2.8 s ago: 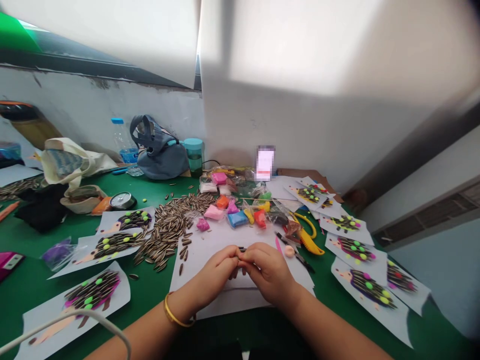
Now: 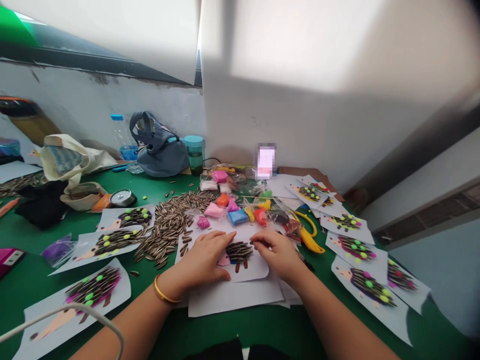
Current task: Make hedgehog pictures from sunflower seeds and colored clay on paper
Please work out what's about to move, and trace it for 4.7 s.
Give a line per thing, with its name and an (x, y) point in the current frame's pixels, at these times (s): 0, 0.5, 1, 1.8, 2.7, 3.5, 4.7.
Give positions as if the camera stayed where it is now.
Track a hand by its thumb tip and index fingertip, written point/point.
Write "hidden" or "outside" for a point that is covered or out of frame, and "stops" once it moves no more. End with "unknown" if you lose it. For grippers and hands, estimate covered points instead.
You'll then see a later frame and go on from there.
right hand: (257, 243)/(250, 241) (243, 260)/(236, 264) (239, 264)/(236, 265) (238, 264)/(236, 265) (238, 263)/(235, 266) (241, 262)/(240, 266) (242, 260)/(240, 263)

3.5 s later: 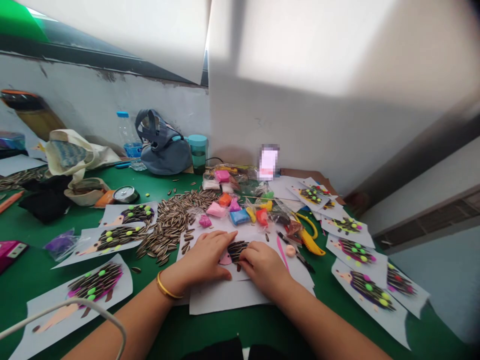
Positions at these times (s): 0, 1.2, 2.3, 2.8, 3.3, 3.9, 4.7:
bag of red clay: (262, 216) (262, 216) (262, 216) (262, 216) (262, 216) (262, 216) (248, 237)
left hand: (229, 276)/(238, 235) (232, 259)/(238, 233) (229, 248)/(236, 234) (228, 241)/(235, 233) (229, 241)/(238, 237) (229, 241)/(237, 237) (247, 238)/(244, 233)
right hand: (242, 261)/(241, 265) (243, 259)/(241, 262) (244, 256)/(237, 257) (263, 236)/(255, 232) (263, 246)/(259, 252) (272, 225)/(260, 218) (246, 242)/(248, 236)

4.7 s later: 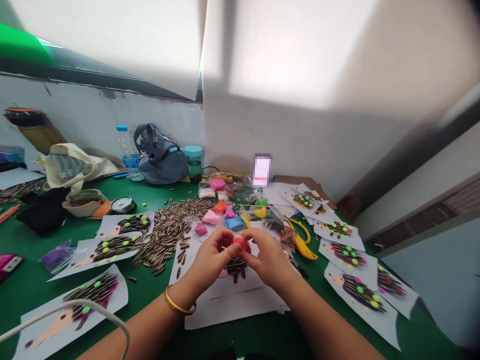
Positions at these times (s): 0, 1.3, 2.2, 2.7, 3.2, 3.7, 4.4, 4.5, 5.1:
bag of red clay: (241, 244) (246, 253) (243, 251) (240, 255) (247, 254) (247, 256) (248, 255) (249, 254) (255, 235)
left hand: (240, 244)/(238, 240) (234, 249)/(237, 246) (235, 249)/(233, 254) (239, 254)/(232, 259) (232, 248)/(239, 243) (236, 252)/(243, 246) (234, 252)/(242, 250) (234, 252)/(242, 250) (231, 238)/(233, 236)
right hand: (239, 248)/(242, 243) (240, 259)/(237, 248) (241, 260)/(236, 238) (241, 261)/(232, 243) (242, 255)/(237, 239) (242, 259)/(235, 248) (242, 257)/(236, 251) (241, 256)/(236, 246) (257, 239)/(252, 224)

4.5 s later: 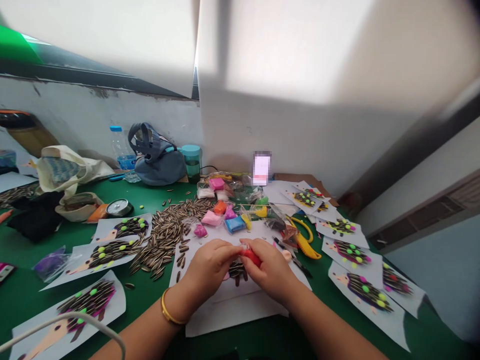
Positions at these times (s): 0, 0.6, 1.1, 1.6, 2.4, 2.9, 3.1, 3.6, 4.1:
bag of red clay: (251, 256) (257, 236) (267, 241) (269, 237) stops
small piece of red clay: hidden (227, 240) (222, 241) (236, 252) (240, 256) stops
left hand: (235, 254)/(244, 252) (231, 240)/(234, 237) (234, 243)/(231, 239) (242, 252)/(238, 257) (246, 257)/(239, 276) (247, 258)/(241, 265) (246, 258)/(240, 264) (248, 258)/(242, 267) (244, 260)/(242, 268)
right hand: (243, 258)/(238, 248) (258, 240)/(253, 224) (262, 235)/(259, 222) (241, 265)/(237, 248) (242, 264)/(238, 264) (243, 259)/(239, 261) (243, 260)/(238, 259) (247, 260)/(243, 263) (246, 259)/(245, 263)

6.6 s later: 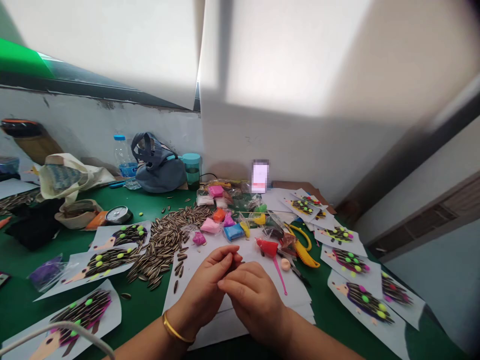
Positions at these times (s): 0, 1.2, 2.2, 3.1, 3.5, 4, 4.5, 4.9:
small piece of red clay: (235, 256) (221, 237) (229, 244) (230, 246) (227, 241) stops
left hand: (236, 256)/(236, 250) (189, 231)/(223, 229) (195, 234)/(230, 234) (198, 235)/(230, 236) (195, 234)/(228, 233) stops
right hand: (231, 290)/(216, 287) (208, 350)/(205, 278) outside/(194, 301) (205, 358)/(205, 277) (205, 356)/(204, 278) outside/(196, 291) outside/(202, 283) outside/(199, 292)

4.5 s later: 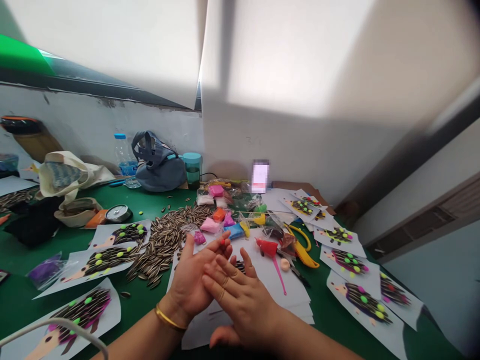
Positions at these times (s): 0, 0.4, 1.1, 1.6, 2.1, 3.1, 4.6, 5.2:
small red clay ball: hidden (201, 283) (202, 284) (202, 284) (225, 279) (234, 266) (229, 267) (229, 267)
small piece of red clay: (226, 241) (224, 238) (229, 243) (226, 240) (227, 243) (222, 265) hidden (228, 253)
left hand: (196, 234)/(228, 233) (194, 234)/(226, 232) (198, 234)/(230, 234) (197, 234)/(228, 234) (201, 233)/(229, 233) (220, 269)/(224, 268) (219, 271)/(224, 273) (231, 256)/(232, 251)
right hand: (206, 359)/(202, 282) outside/(199, 291) outside/(195, 295) (208, 333)/(200, 296) (229, 280)/(225, 282) (236, 267)/(233, 268) (233, 266)/(232, 270) (242, 258)/(236, 258)

